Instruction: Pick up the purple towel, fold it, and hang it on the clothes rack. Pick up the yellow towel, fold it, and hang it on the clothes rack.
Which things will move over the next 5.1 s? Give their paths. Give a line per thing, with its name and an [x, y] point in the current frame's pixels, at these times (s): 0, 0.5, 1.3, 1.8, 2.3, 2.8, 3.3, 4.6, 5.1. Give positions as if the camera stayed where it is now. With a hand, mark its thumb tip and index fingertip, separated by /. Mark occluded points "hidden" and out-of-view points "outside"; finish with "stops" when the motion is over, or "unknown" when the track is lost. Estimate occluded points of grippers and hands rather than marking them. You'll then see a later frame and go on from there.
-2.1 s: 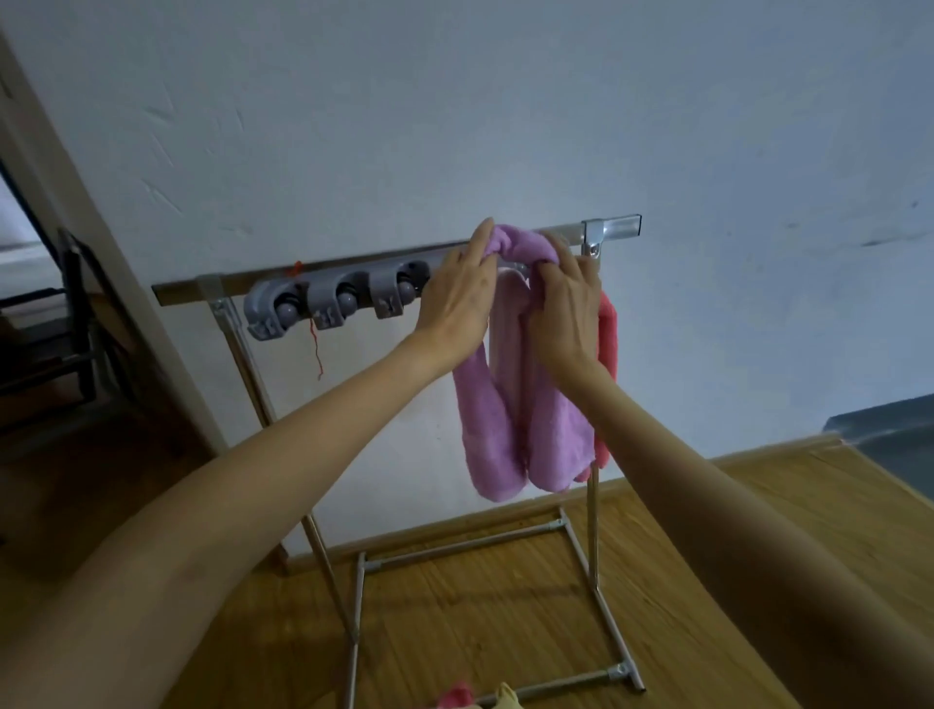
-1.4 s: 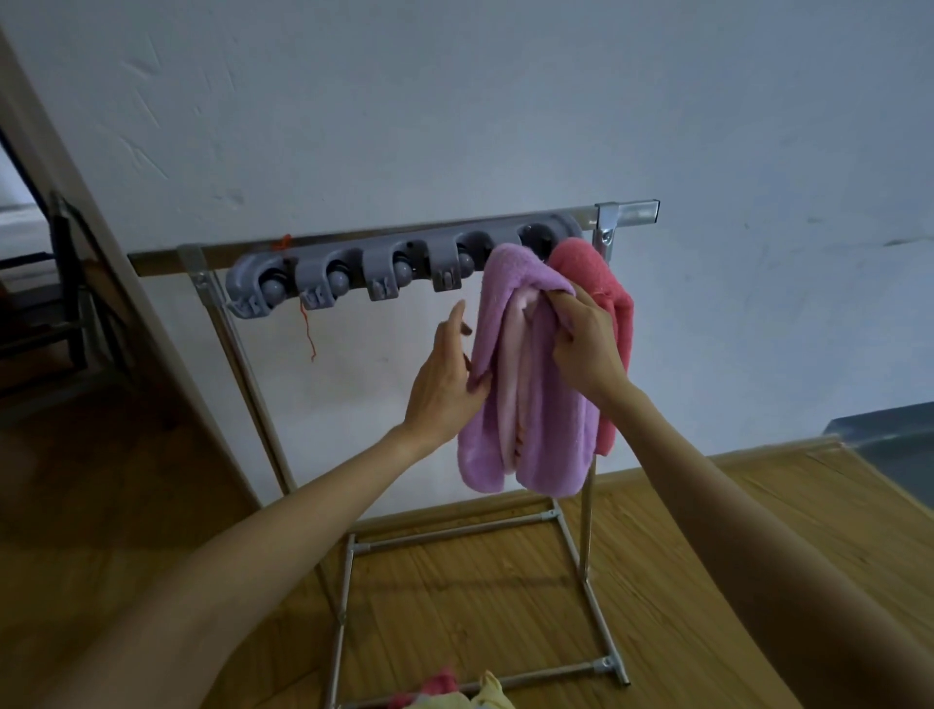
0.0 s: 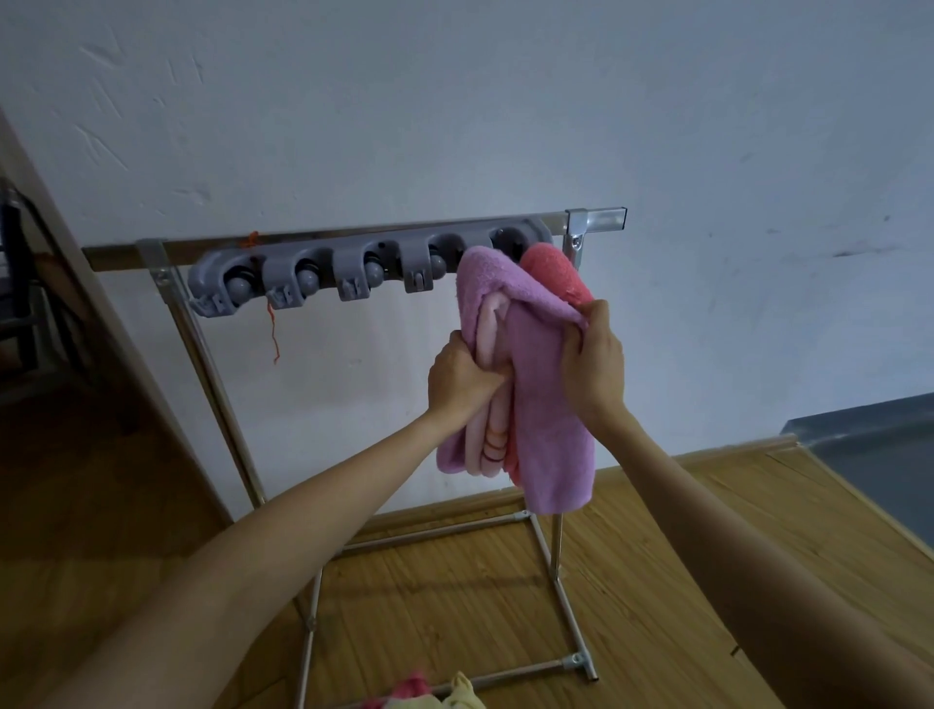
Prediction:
purple towel: [522, 373] [476, 383] [441, 372] [445, 434] [441, 515] stops
yellow towel: [419, 703] [419, 703] [419, 703] [419, 703] [419, 703] outside outside outside hidden
left hand: [511, 362]/[476, 352] [448, 353]/[440, 347] [440, 359]/[439, 351] [474, 479]/[459, 444] [395, 704]/[378, 667] outside outside outside [341, 646]/[336, 659]
right hand: [577, 322]/[578, 322] [503, 372]/[510, 383] [490, 384]/[494, 392] [513, 466]/[517, 464] [499, 670]/[499, 630] outside outside outside outside

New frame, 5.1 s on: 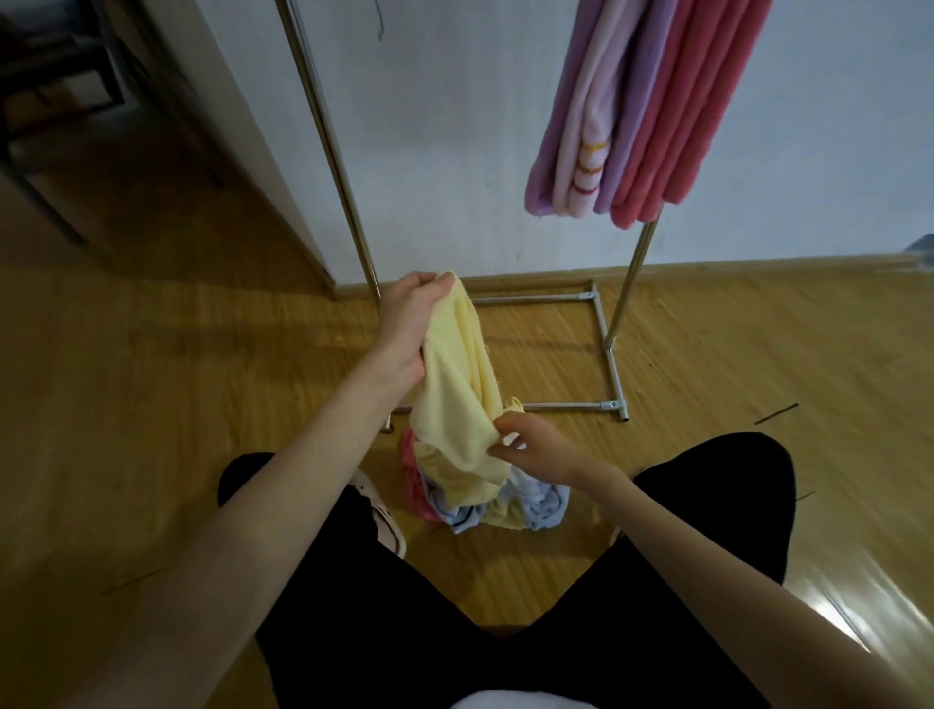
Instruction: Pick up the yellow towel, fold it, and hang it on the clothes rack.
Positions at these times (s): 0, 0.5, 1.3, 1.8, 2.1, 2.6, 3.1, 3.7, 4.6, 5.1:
yellow towel: [457, 398] [506, 423] [496, 421] [486, 399] [497, 410] [450, 390] [436, 405] [432, 404] [463, 406] [460, 282]
left hand: [454, 278]/[450, 285] [468, 292]/[475, 286] [480, 333]/[478, 327] [447, 272]/[449, 270] [478, 328]/[470, 337] [439, 260]/[437, 272] [481, 284]/[452, 278] [458, 261]/[434, 263] [389, 301]/[385, 291] [367, 67]/[355, 57]
right hand: [489, 450]/[490, 438] [537, 317]/[533, 335] [493, 317]/[493, 348] [522, 349]/[531, 313] [570, 320]/[561, 313] [519, 370]/[508, 357] [446, 396]/[430, 395] [426, 429]/[447, 424] [533, 329]/[544, 332] [578, 136]/[576, 149]

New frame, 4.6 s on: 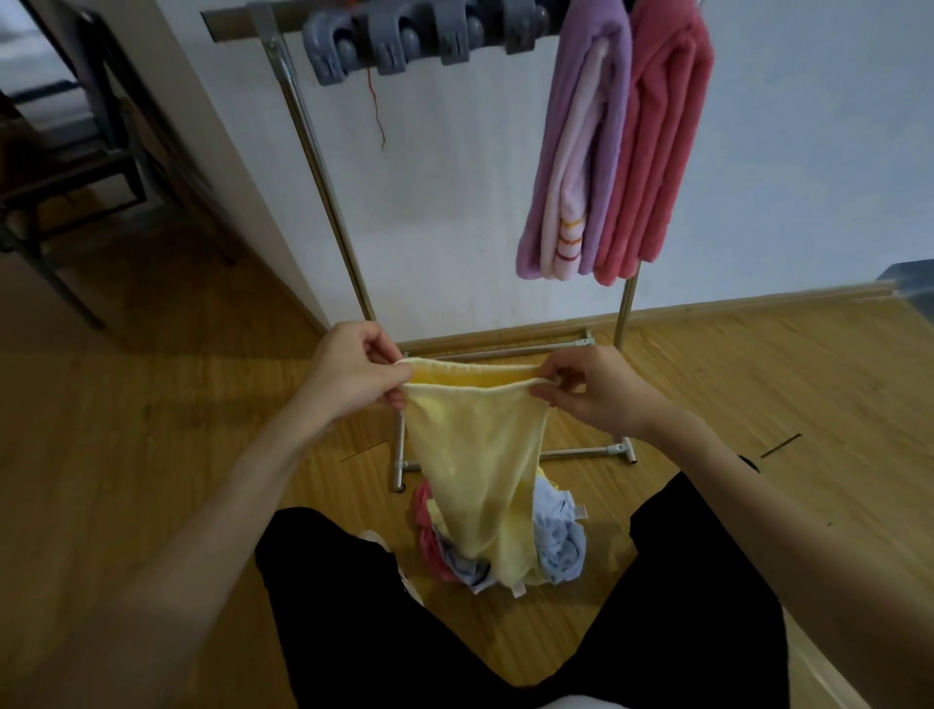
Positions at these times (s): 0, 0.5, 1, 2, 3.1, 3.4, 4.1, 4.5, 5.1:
yellow towel: [479, 460] [473, 365] [493, 333] [518, 378] [514, 414] [517, 403] [512, 404] [513, 376] [499, 376]
left hand: [406, 371]/[402, 362] [387, 199]/[378, 194] [381, 163]/[376, 162] [418, 258]/[454, 227] [505, 330]/[489, 336] [514, 285]/[507, 282] [524, 238]/[499, 243] [528, 190]/[499, 202] [468, 388]/[468, 358]
right hand: [534, 386]/[544, 388] [555, 232]/[555, 241] [566, 190]/[566, 191] [576, 213]/[568, 208] [542, 247]/[530, 239] [536, 251]/[533, 235] [546, 231]/[529, 207] [532, 214]/[532, 174] [510, 229]/[496, 210]

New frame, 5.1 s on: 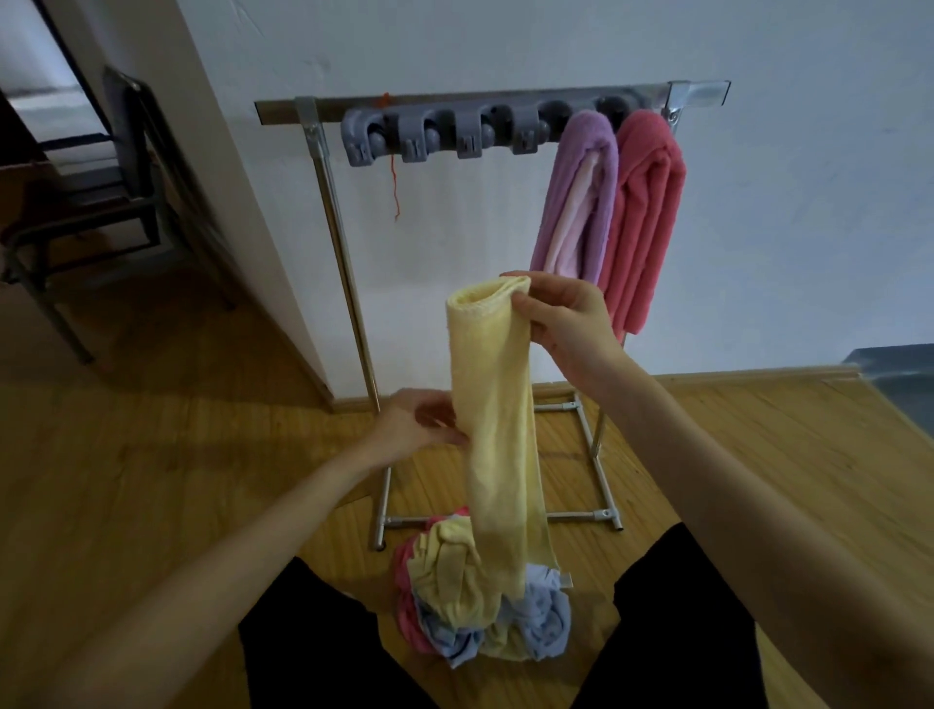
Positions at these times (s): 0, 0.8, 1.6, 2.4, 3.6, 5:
yellow towel: [496, 431] [501, 443] [476, 507] [511, 459] [539, 241] [513, 240]
left hand: [465, 442]/[467, 413] [477, 448]/[469, 458] [525, 424]/[504, 446] [481, 445]/[459, 461] [495, 265]/[522, 220] [488, 195]/[519, 136]
right hand: [514, 300]/[502, 283] [612, 360]/[611, 353] [543, 462]/[511, 434] [606, 437]/[573, 430] [579, 230]/[556, 220] [553, 201]/[544, 147]

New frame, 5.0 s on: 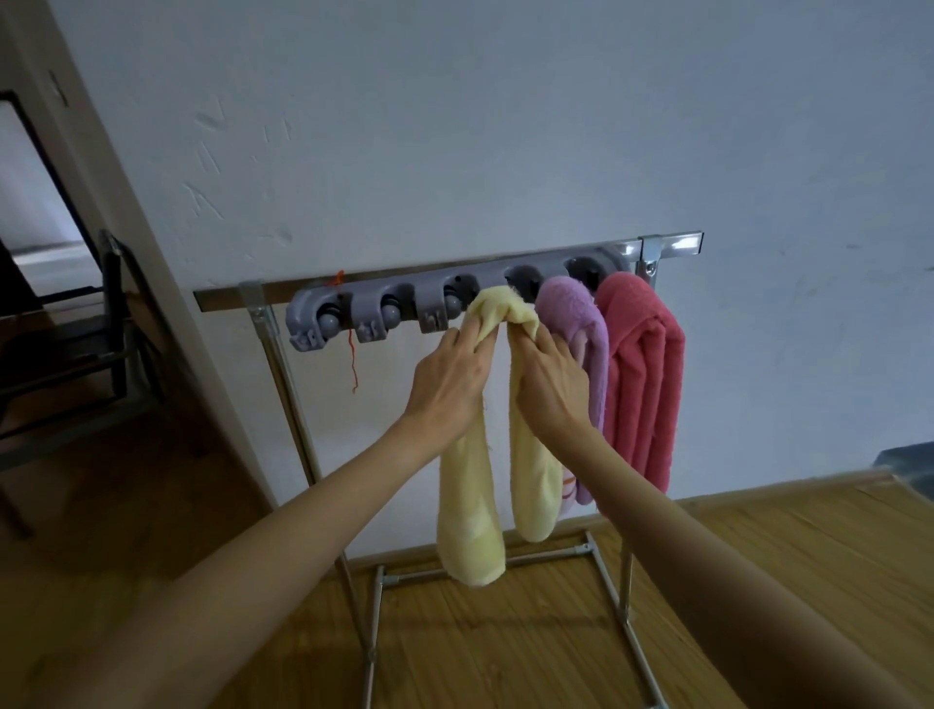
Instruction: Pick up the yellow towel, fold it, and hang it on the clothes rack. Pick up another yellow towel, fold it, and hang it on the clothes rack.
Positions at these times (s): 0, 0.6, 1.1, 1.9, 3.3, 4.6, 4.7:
yellow towel: [493, 424] [492, 430] [466, 423] [460, 426] hidden [499, 483] [499, 483]
left hand: [458, 375]/[487, 312] [497, 461]/[464, 408] [455, 472]/[445, 474] [459, 497]/[448, 499] outside outside outside
right hand: [536, 373]/[517, 318] [537, 412]/[524, 376] [507, 435]/[519, 442] [497, 478]/[491, 486] outside outside outside

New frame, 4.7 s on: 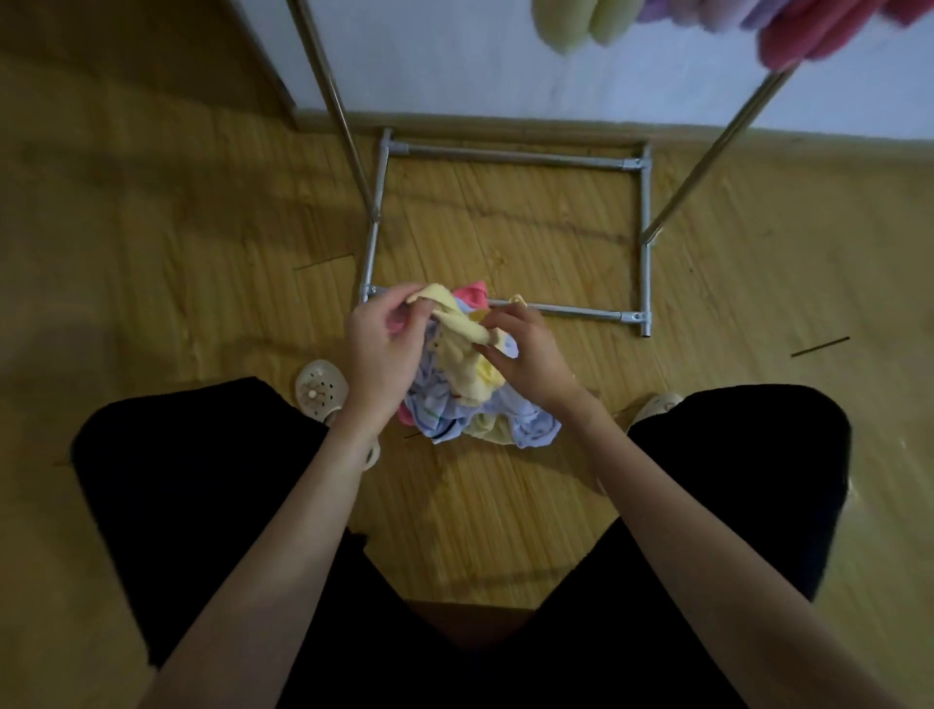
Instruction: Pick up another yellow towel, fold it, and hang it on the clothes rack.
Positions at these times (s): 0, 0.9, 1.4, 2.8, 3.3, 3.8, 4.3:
left hand: [424, 297]/[435, 285] outside outside [580, 208]/[581, 174] [542, 213]/[502, 193] [445, 366]/[449, 305] [327, 104]/[342, 92]
right hand: [480, 347]/[482, 336] [508, 315]/[510, 329] [692, 214]/[643, 263] [578, 176]/[527, 159] [527, 267]/[484, 167] [643, 202]/[599, 156] [815, 136]/[791, 76]

